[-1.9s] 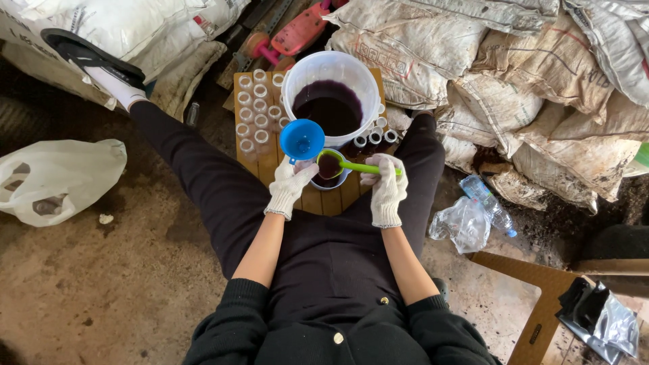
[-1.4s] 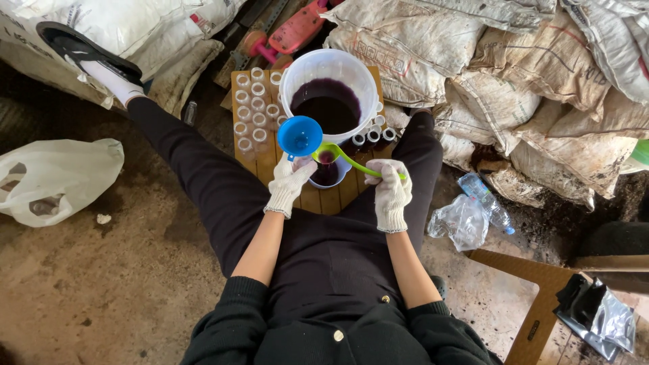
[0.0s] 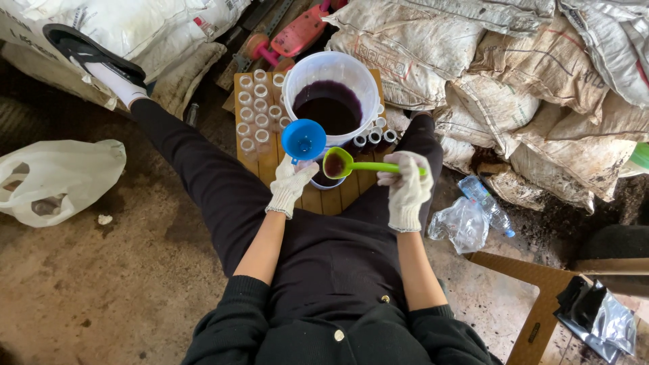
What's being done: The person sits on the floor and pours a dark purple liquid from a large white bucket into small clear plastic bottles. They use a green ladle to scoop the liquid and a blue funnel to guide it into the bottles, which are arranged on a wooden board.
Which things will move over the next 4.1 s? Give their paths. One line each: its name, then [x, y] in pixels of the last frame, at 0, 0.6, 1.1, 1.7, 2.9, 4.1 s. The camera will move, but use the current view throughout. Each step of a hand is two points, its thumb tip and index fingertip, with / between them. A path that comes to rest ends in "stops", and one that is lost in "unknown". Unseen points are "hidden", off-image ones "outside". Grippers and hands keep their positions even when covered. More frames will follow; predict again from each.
green ladle: [361, 166] [380, 122] [355, 117] [358, 118] [362, 100] [381, 143]
right hand: [405, 155]/[402, 157] [461, 103]/[447, 109] [432, 93]/[430, 103] [437, 110]/[431, 115] [483, 125]/[458, 124] [443, 111]/[425, 120]

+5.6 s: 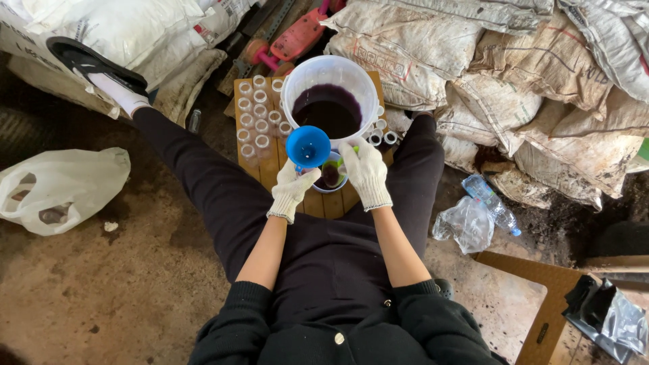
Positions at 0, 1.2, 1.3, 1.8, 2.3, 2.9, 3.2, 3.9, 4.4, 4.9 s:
green ladle: [342, 164] [340, 160] [338, 161] [343, 159] [339, 159] [336, 164] [342, 165] [358, 162] [347, 162] [336, 167]
left hand: [317, 171]/[307, 167] [318, 171]/[309, 161] [318, 171]/[308, 164] [318, 169]/[308, 166] [312, 162]/[306, 153] [317, 171]/[306, 167] [317, 171]/[307, 166] [322, 170]/[310, 163] stops
right hand: [340, 147]/[339, 150] [340, 147]/[338, 148] [343, 145]/[343, 146] [366, 141]/[363, 141] [372, 158]/[366, 156] [341, 166]/[341, 158] [352, 146]/[354, 148] [385, 140]/[381, 150] [371, 142]/[365, 152] [341, 162]/[344, 156]

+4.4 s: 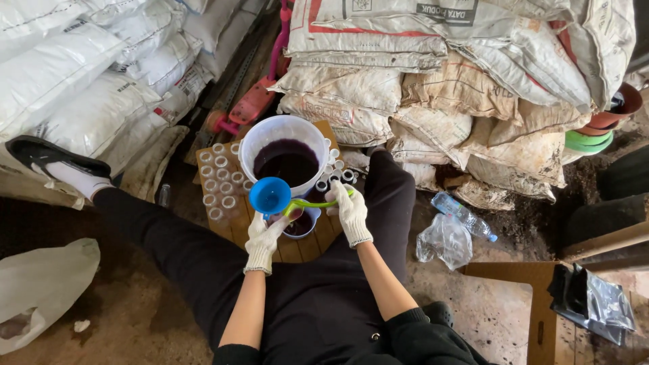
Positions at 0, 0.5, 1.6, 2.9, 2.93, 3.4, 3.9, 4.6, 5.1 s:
green ladle: [314, 205] [305, 211] [318, 202] [299, 207] [298, 207] [314, 213] [320, 207] [315, 203] [305, 210]
right hand: [333, 183]/[330, 192] [309, 206]/[312, 200] [337, 185]/[334, 187] [302, 210]/[304, 205] [302, 210]/[304, 204] [322, 198]/[323, 199] [343, 190]/[341, 194] [346, 197]/[340, 201] [318, 213]/[318, 210]

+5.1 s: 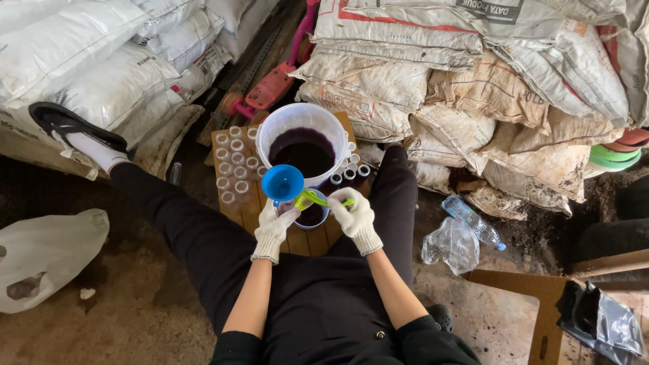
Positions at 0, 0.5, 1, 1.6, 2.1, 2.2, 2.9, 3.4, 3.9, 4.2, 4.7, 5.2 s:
green ladle: [316, 200] [317, 207] [325, 199] [346, 189] [366, 161] [365, 153] [338, 146] [335, 146] [334, 148] [337, 144] [341, 140] [336, 157]
right hand: [329, 203]/[330, 201] [320, 204]/[322, 201] [341, 188]/[337, 188] [381, 169]/[378, 174] [414, 129]/[405, 137] [418, 123]/[406, 130] [395, 112]/[395, 118] [397, 122]/[389, 126] [409, 128]/[399, 129] [425, 139]/[403, 135] [435, 149]/[418, 144] [412, 137]/[403, 143]

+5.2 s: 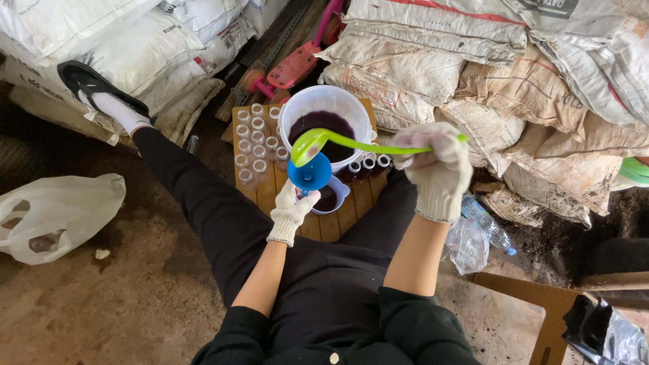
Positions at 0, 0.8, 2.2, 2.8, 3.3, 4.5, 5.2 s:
green ladle: [360, 146] [342, 160] [346, 155] [337, 168] [380, 137] [333, 191] [333, 192]
right hand: [443, 132]/[432, 138] [387, 134]/[379, 137] [397, 137]/[388, 139] [381, 143]/[380, 146] [430, 122]/[424, 124] [341, 175]/[342, 176] [335, 177]/[336, 176]

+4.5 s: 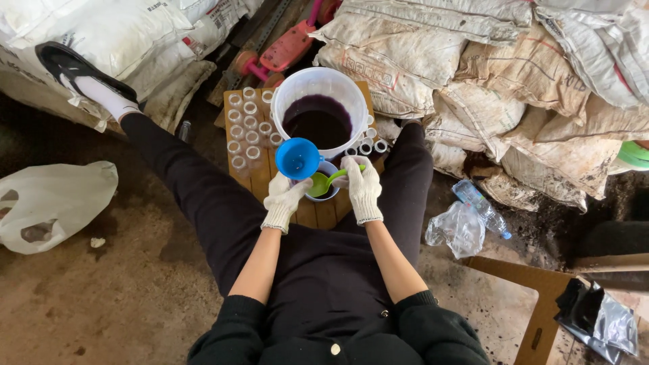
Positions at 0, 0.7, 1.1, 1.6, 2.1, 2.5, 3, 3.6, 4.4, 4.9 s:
left hand: [315, 181]/[302, 177] [314, 181]/[302, 176] [311, 181]/[301, 175] [310, 179]/[303, 173] [302, 184]/[294, 179] [308, 180]/[298, 172] [309, 178]/[299, 172] [313, 181]/[302, 169] [314, 174]/[299, 164] [312, 177]/[302, 172]
right hand: [339, 162]/[340, 163] [332, 164]/[334, 163] [355, 164]/[353, 163] [338, 190]/[333, 178] [326, 173]/[328, 167] [367, 167]/[372, 171] [363, 163]/[359, 170] [337, 170]/[337, 167] [353, 166]/[359, 166] [339, 182]/[339, 174]

